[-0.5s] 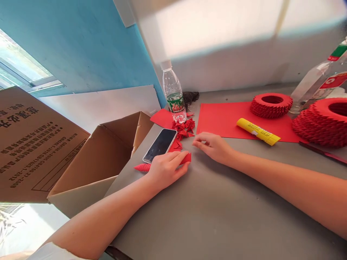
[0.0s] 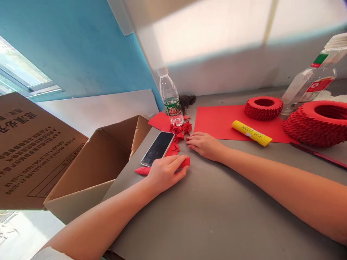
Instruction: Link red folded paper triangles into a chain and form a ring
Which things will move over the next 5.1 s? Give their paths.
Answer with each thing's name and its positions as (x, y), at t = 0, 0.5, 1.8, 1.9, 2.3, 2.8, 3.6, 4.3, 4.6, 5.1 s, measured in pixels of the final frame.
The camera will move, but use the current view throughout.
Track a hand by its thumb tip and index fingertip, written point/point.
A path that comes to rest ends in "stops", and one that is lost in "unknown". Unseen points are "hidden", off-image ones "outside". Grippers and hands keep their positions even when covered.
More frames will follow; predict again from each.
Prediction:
red folded paper triangle: (187, 139) (192, 140) (188, 156) stops
left hand: (184, 166)/(187, 159) (184, 166)/(186, 154) (181, 161)/(186, 151) (181, 161)/(186, 151) (180, 161)/(186, 151) (182, 164)/(187, 154) stops
right hand: (189, 146)/(186, 145) (195, 141)/(189, 141) (189, 155)/(190, 153) (189, 155)/(190, 153) (189, 155)/(190, 153) (187, 158)/(187, 153) (187, 160)/(192, 165) (186, 156)/(190, 162) (187, 155)/(192, 160) (186, 158)/(191, 163)

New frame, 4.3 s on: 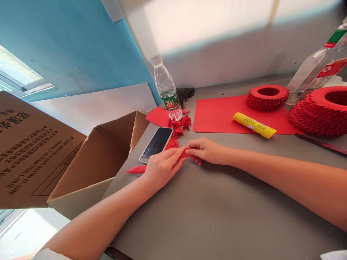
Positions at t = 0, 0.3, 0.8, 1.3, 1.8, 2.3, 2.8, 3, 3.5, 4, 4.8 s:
chain of red folded paper triangles: (142, 169) (142, 168) (142, 171) (133, 173) (140, 173) (138, 172) (138, 172) (138, 170) stops
red folded paper triangle: hidden hidden hidden hidden (184, 149) (191, 141) (188, 144) (190, 146) (185, 150) (184, 151) (187, 153)
left hand: (182, 159)/(186, 149) (182, 159)/(186, 149) (183, 160)/(186, 150) (175, 153)/(173, 152) (184, 162)/(186, 156) (179, 157)/(181, 147) (177, 156)/(180, 144) (177, 156)/(181, 147) (179, 156)/(180, 147) (178, 157)/(182, 148) (182, 160)/(185, 152)
right hand: (185, 152)/(189, 157) (187, 150)/(192, 155) (185, 154)/(190, 159) (188, 140)/(189, 149) (186, 152)/(181, 150) (191, 145)/(188, 134) (188, 146)/(185, 146) (189, 141)/(189, 145) (187, 147)/(188, 146) (185, 152)/(189, 155) (188, 153)/(192, 157)

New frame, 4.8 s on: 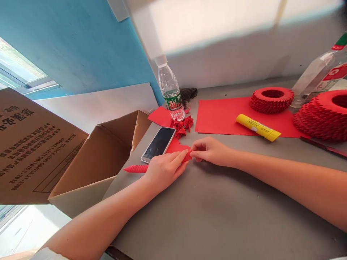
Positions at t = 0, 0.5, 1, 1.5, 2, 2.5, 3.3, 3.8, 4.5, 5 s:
chain of red folded paper triangles: (142, 169) (141, 169) (132, 167) (132, 164) (133, 165) (133, 164) (133, 164) stops
red folded paper triangle: hidden hidden hidden (180, 132) (183, 128) (177, 133) (176, 136) (175, 140) stops
left hand: (185, 161)/(188, 152) (186, 162)/(188, 151) (176, 152)/(176, 141) (173, 147)/(172, 136) (172, 147)/(172, 137) (172, 147)/(171, 136) (170, 147)/(171, 137) stops
right hand: (191, 154)/(194, 158) (189, 155)/(192, 160) (180, 131)/(177, 131) (183, 132)/(180, 132) (184, 128)/(181, 129) (182, 133)/(176, 135) (178, 135)/(177, 137) (177, 138)/(177, 139) stops

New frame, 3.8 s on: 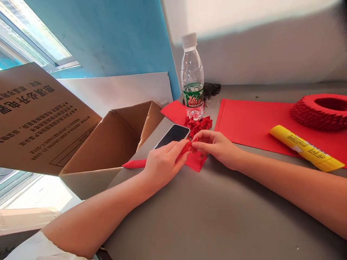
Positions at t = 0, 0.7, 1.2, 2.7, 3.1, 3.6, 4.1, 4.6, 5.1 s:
chain of red folded paper triangles: (141, 164) (141, 164) (141, 163) (142, 165) (139, 161) (140, 154) (150, 139) (146, 141) (150, 143)
red folded paper triangle: (191, 146) (191, 146) (191, 146) (190, 146) (192, 144) (191, 143) (198, 135) hidden hidden
left hand: (185, 153)/(187, 143) (185, 154)/(187, 143) (185, 153)/(187, 143) (187, 156)/(190, 145) (186, 151)/(188, 138) (189, 144)/(190, 133) (196, 140)/(197, 131) (186, 132)/(188, 125) (192, 138)/(195, 129)
right hand: (194, 145)/(194, 145) (195, 147)/(194, 145) (195, 146)/(194, 144) (194, 150)/(191, 149) (195, 142)/(195, 147) (191, 142)/(193, 145) (197, 135)/(199, 140) (205, 132)/(198, 125) (205, 135)/(203, 136)

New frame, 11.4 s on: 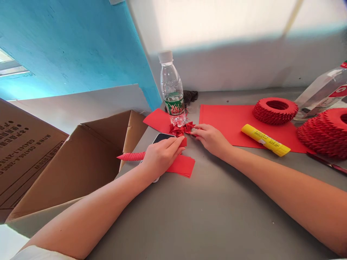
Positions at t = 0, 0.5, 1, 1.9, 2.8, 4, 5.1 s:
red folded paper triangle: (190, 130) (193, 136) (187, 143) (188, 144) (189, 141) hidden hidden
right hand: (198, 137)/(190, 136) (197, 139)/(190, 134) (191, 146)/(188, 141) (190, 144)/(190, 143) (191, 140)/(190, 144) (185, 145)/(180, 141) (195, 142)/(193, 139)

